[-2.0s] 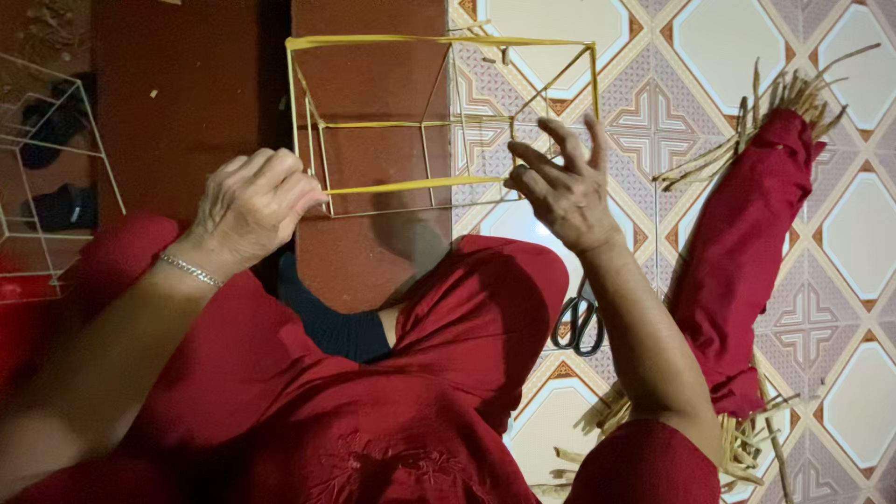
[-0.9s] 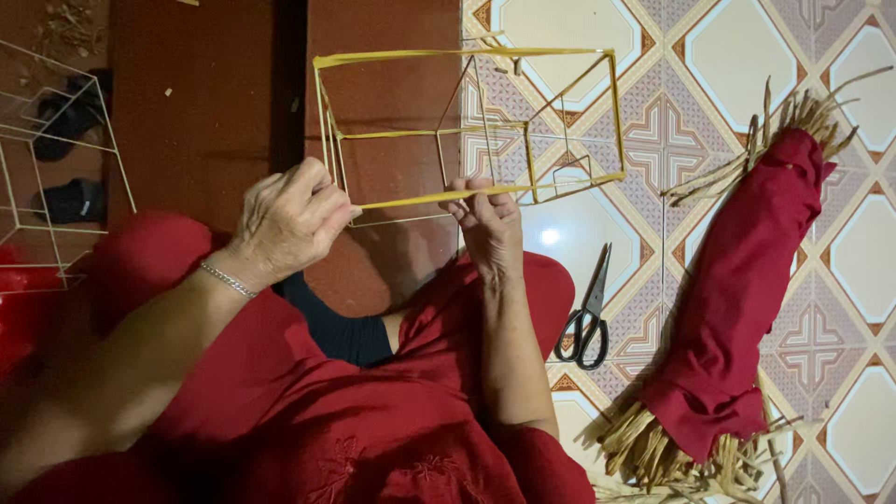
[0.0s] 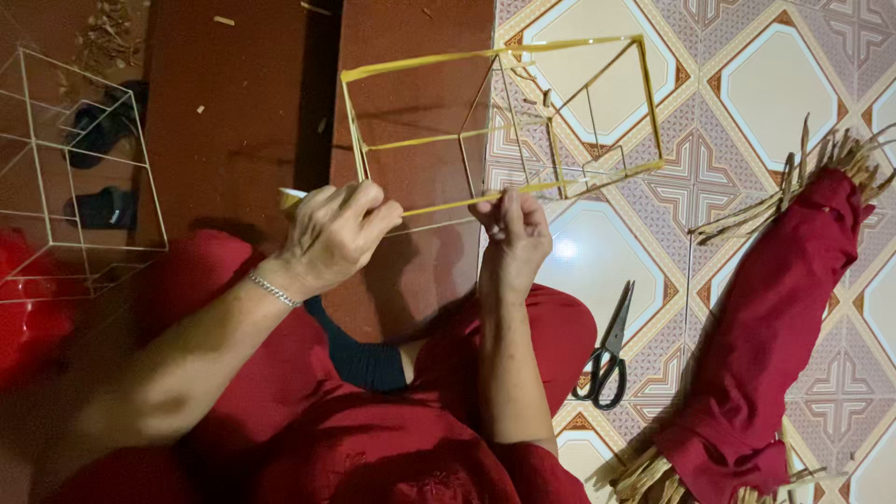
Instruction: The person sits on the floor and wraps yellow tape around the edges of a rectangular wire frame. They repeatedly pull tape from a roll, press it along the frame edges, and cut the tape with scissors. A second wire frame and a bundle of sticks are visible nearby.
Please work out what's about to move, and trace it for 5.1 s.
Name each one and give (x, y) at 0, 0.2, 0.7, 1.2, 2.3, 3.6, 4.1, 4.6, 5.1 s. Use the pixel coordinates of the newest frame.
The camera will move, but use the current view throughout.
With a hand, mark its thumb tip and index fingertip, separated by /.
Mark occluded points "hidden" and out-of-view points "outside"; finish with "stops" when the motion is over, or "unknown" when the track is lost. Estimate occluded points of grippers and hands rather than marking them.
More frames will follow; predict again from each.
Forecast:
rectangular wire frame with yellow-taped edges: (498, 134) (503, 111) (510, 108) (490, 126) (486, 88) (488, 97) (485, 91) (476, 99) (478, 104)
roll of yellow tape: (298, 203) (309, 189) hidden hidden (294, 159) (302, 163) (301, 168) (329, 184) (355, 198)
left hand: (385, 215)/(386, 218) (410, 211)/(402, 205) (414, 198)/(406, 201) (386, 217)/(374, 217) (384, 175)/(379, 179) (394, 182)/(381, 187) (403, 175)/(379, 180) (385, 194)/(389, 147) (353, 194)/(359, 192)
right hand: (515, 192)/(506, 203) (525, 173)/(515, 167) (471, 183)/(485, 152) (527, 176)/(527, 160) (525, 140)/(531, 113) (451, 158)/(430, 161) (424, 166)/(427, 145) (400, 190)/(404, 189) (386, 185)/(391, 181)

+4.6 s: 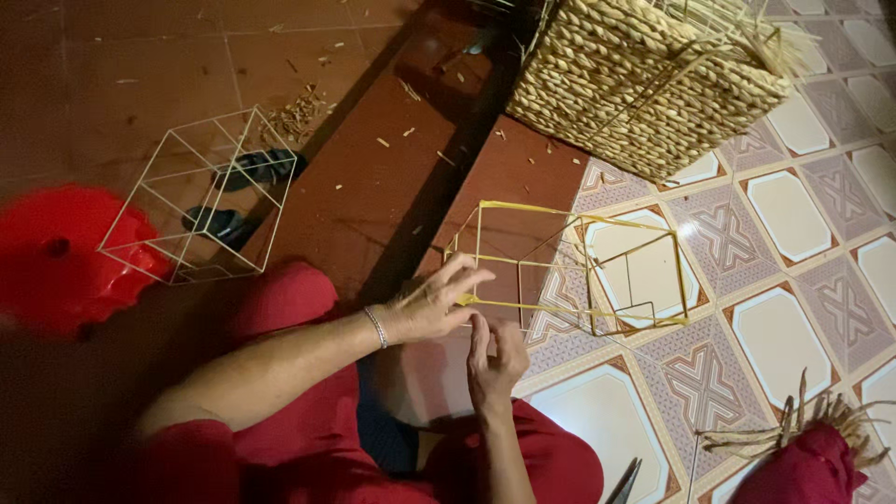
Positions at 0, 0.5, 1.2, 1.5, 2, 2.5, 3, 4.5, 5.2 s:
rectangular wire frame with yellow-taped edges: (567, 269) (565, 273) (564, 270) (576, 256) (556, 258) (554, 285) (557, 277) (568, 287) (580, 297)
roll of yellow tape: (431, 284) (443, 303) (444, 320) (486, 274) (607, 297) (561, 338) (488, 306) (408, 248) hidden
left hand: (472, 308)/(493, 276) (445, 299)/(447, 300) (459, 302)/(441, 304) (474, 271)/(467, 278) (597, 272)/(615, 274) (579, 320)/(572, 328) (497, 299)/(485, 301) (494, 286)/(467, 282) (494, 321)/(488, 300)
right hand: (479, 311)/(482, 311) (476, 302)/(480, 300) (469, 286)/(479, 292) (542, 242)/(542, 246) (676, 300)/(663, 298) (643, 353)/(632, 355) (648, 349)/(641, 352) (598, 342)/(615, 347) (650, 344)/(667, 361)

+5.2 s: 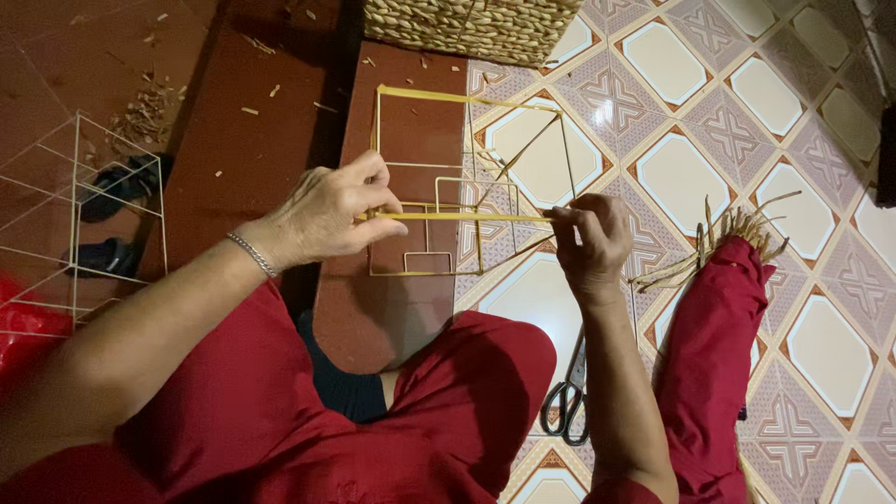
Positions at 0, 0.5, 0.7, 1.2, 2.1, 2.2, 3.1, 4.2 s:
rectangular wire frame with yellow-taped edges: (469, 182) (473, 188) (473, 185) (471, 187) (467, 174) (469, 172) (455, 165) (469, 188)
roll of yellow tape: hidden hidden hidden hidden hidden hidden (352, 230) (507, 246)
left hand: (396, 232)/(384, 215) (410, 232)/(396, 225) (408, 229)/(394, 222) (407, 233)/(399, 223) (411, 221)/(396, 217) (415, 229)/(409, 215) (323, 226)/(327, 232) (485, 236)/(504, 232)
right hand: (545, 205)/(562, 214) (487, 236)/(481, 231) (489, 224)/(488, 206) (488, 222)/(482, 210) (493, 214)/(481, 205) (476, 223)/(465, 218) (397, 209)/(403, 209) (601, 242)/(595, 243)

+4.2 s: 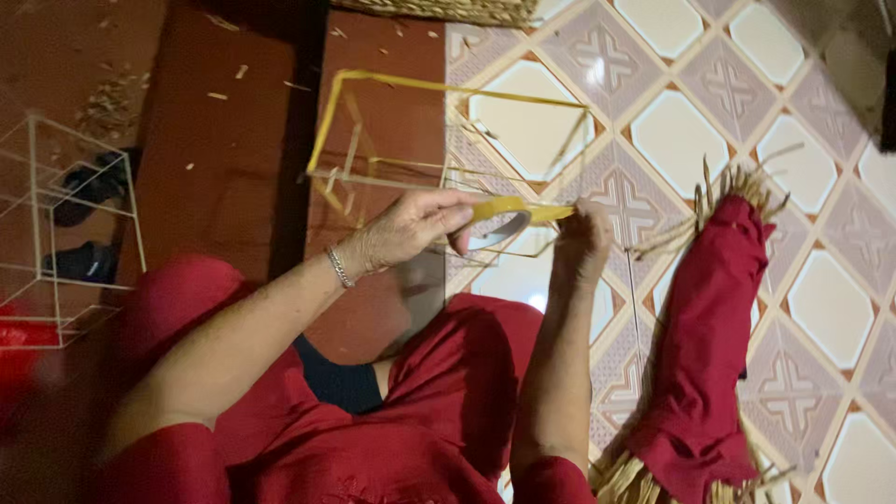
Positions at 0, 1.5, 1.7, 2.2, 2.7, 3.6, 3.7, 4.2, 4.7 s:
rectangular wire frame with yellow-taped edges: (451, 162) (431, 181) (431, 180) (431, 179) (432, 186) (432, 188) (433, 190) (456, 189) (457, 184)
roll of yellow tape: (491, 224) hidden hidden hidden hidden (245, 204) (252, 207) hidden hidden
left hand: (466, 215)/(488, 209) (303, 208)/(282, 206) (308, 207)/(265, 203) (300, 199)/(275, 199) (325, 221)/(310, 215) (307, 223)/(305, 226) (311, 225)/(328, 211) (371, 251)/(366, 252) (378, 257)/(374, 256)
right hand: (593, 211)/(587, 211) (557, 232)/(569, 237) (559, 231)/(569, 238) (558, 232)/(569, 241) (534, 227)/(538, 221) (528, 228)/(533, 222) (548, 221)/(553, 221) (523, 225)/(526, 222) (483, 232)/(472, 222)

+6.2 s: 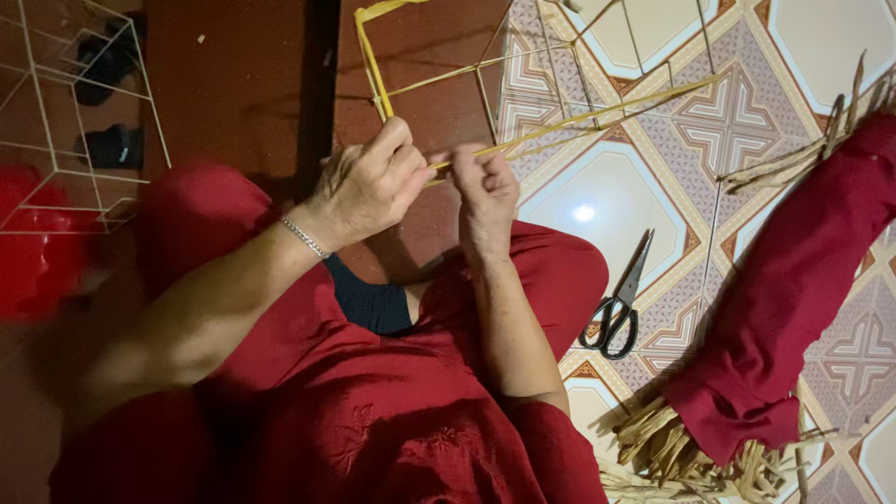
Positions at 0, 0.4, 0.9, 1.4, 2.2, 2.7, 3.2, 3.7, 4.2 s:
rectangular wire frame with yellow-taped edges: (539, 70) (529, 49) (524, 34) (527, 39) (528, 38) (527, 35) (520, 36) (519, 42) (523, 49)
roll of yellow tape: hidden (340, 150) hidden hidden (378, 182) (396, 186) (390, 193) (399, 197) (383, 206)
black-handled scissors: (619, 302) (619, 302) (619, 302) (628, 288) (638, 272) (481, 257) (477, 252) (462, 225) (478, 249)
left hand: (430, 172)/(413, 167) (437, 160)/(420, 168) (434, 131)/(414, 99) (429, 134)/(421, 138) (417, 145)/(409, 145) (415, 144)/(410, 146) (411, 153)/(411, 155) (415, 156)/(410, 158) (407, 184)/(408, 182)
right hand: (474, 155)/(465, 155) (475, 144)/(456, 153) (525, 145)/(494, 158) (611, 294)/(632, 294) (660, 282)/(623, 259) (504, 277)/(478, 260) (495, 274)/(470, 249) (469, 240)/(455, 216) (483, 286)/(484, 227)

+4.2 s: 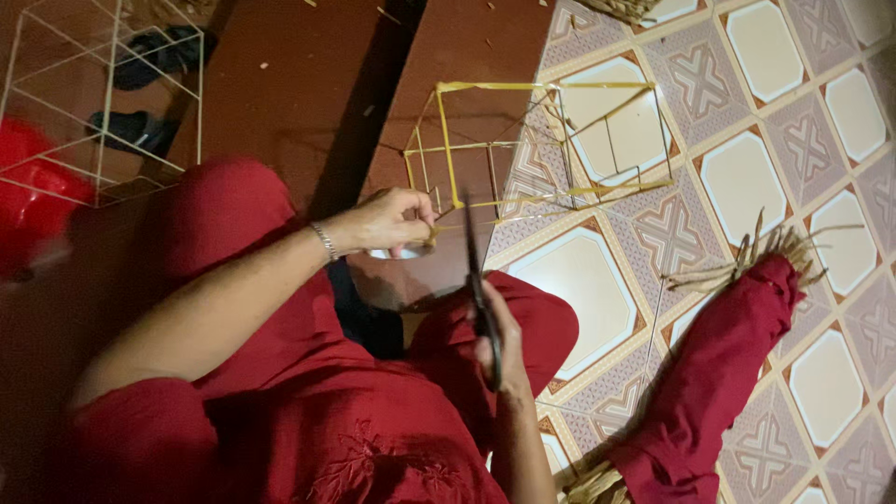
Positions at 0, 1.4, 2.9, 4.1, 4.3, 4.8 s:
rectangular wire frame with yellow-taped edges: (540, 154) (511, 168) (504, 172) (497, 182) stops
roll of yellow tape: (400, 246) (475, 299) (535, 210) (503, 151) (484, 125) hidden
black-handled scissors: (480, 297) (578, 351) (587, 359) stops
left hand: (427, 232)/(426, 231) (487, 301)/(482, 297) (528, 210)/(551, 181) (550, 153)/(544, 135) (530, 137)/(509, 114) (474, 142)/(454, 117)
right hand: (480, 328)/(483, 282) (562, 361)/(585, 355) (571, 207)/(573, 219) (567, 198)/(584, 212) stops

